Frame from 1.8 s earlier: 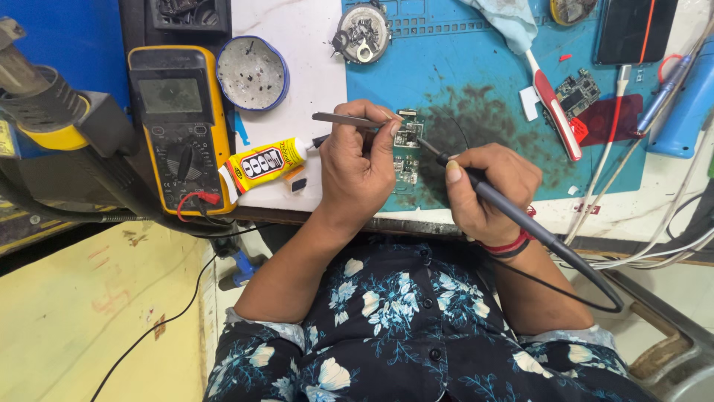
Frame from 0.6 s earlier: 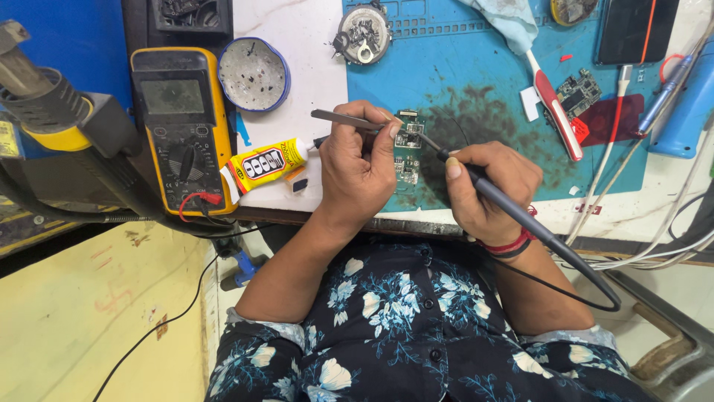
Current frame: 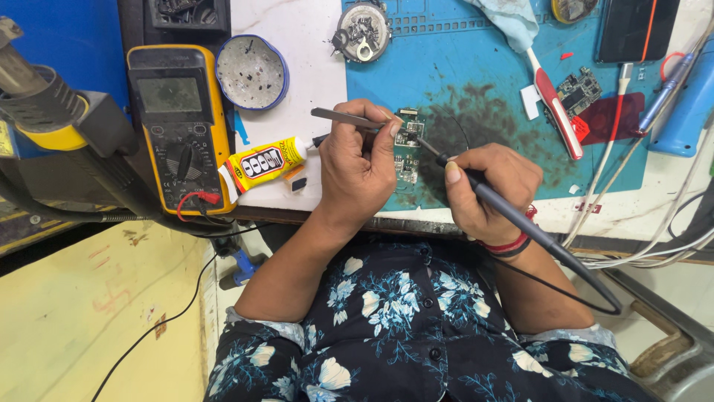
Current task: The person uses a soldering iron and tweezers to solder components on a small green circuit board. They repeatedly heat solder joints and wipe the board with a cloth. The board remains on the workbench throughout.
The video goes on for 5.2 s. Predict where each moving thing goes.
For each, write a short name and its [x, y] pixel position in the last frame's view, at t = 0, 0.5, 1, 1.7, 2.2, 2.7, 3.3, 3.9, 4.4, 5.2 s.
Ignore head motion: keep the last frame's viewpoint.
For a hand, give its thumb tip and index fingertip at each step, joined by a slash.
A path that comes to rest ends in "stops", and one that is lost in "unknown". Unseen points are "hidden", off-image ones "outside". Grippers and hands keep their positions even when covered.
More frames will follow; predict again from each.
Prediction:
dark gray soldering iron: [508, 209] [504, 214] [510, 215] [443, 178] [482, 175] [505, 219] stops
metal tweezers: [357, 121] [357, 120] [357, 120] [315, 126] [344, 128] [354, 129] stops
small green circuit board: [407, 148] [407, 148] [407, 148] [400, 143] [406, 132] stops
left hand: [395, 121]/[379, 113] [396, 123]/[378, 113] [395, 123]/[377, 113] [353, 120]/[324, 112] [384, 131]/[366, 116] [392, 131]/[375, 123] stops
right hand: [452, 161]/[460, 165] [448, 166]/[458, 170] [453, 167]/[462, 169] [410, 161]/[423, 125] [453, 162]/[493, 124] [445, 174]/[455, 175] [443, 175]/[449, 172] stops

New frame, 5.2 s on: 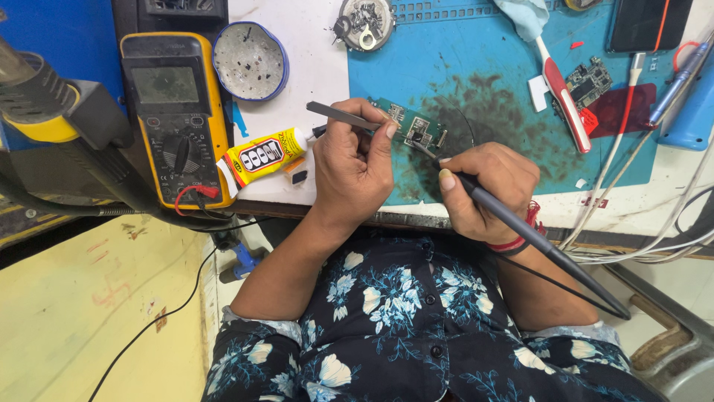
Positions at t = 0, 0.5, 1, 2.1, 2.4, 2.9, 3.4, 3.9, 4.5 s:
dark gray soldering iron: [504, 214] [500, 214] [500, 216] [495, 216] [495, 209] [452, 200] [439, 200] [455, 183] [512, 207]
metal tweezers: [354, 119] [352, 120] [353, 120] [350, 120] [350, 120] [351, 118] [317, 121] [341, 124] [356, 118]
small green circuit board: [408, 124] [408, 124] [408, 124] [408, 124] [408, 124] [404, 131] [407, 128] [441, 134] [432, 131]
left hand: [392, 124]/[376, 112] [388, 122]/[372, 112] [390, 121]/[374, 111] [387, 122]/[371, 112] [386, 122]/[372, 112] [390, 121]/[374, 111] [350, 119]/[324, 109] [383, 125]/[361, 110] [395, 119]/[382, 112]
right hand: [443, 171]/[451, 166] [440, 170]/[447, 163] [439, 170]/[447, 164] [435, 169]/[444, 163] [439, 159]/[448, 148] [429, 165]/[427, 143] [409, 172]/[415, 150] [436, 159]/[441, 119] [462, 156]/[468, 155]

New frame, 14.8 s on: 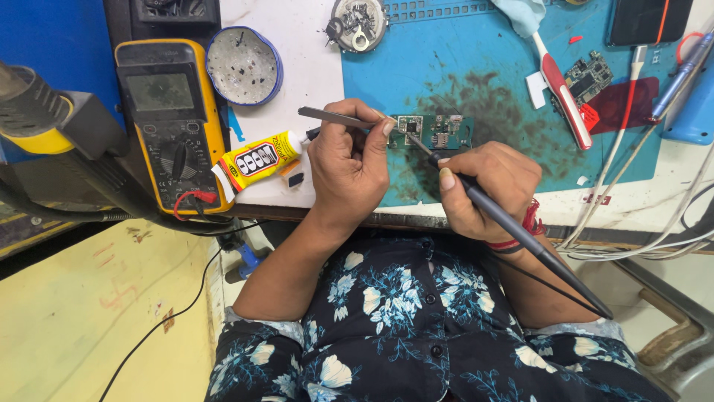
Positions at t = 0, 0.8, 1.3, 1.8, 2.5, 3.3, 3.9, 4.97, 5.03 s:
dark gray soldering iron: [498, 213] [474, 183] [507, 208] [503, 210] [499, 210] [502, 209] [497, 212] stops
right hand: [444, 168]/[451, 165] [441, 156]/[486, 116] [445, 161]/[453, 158] stops

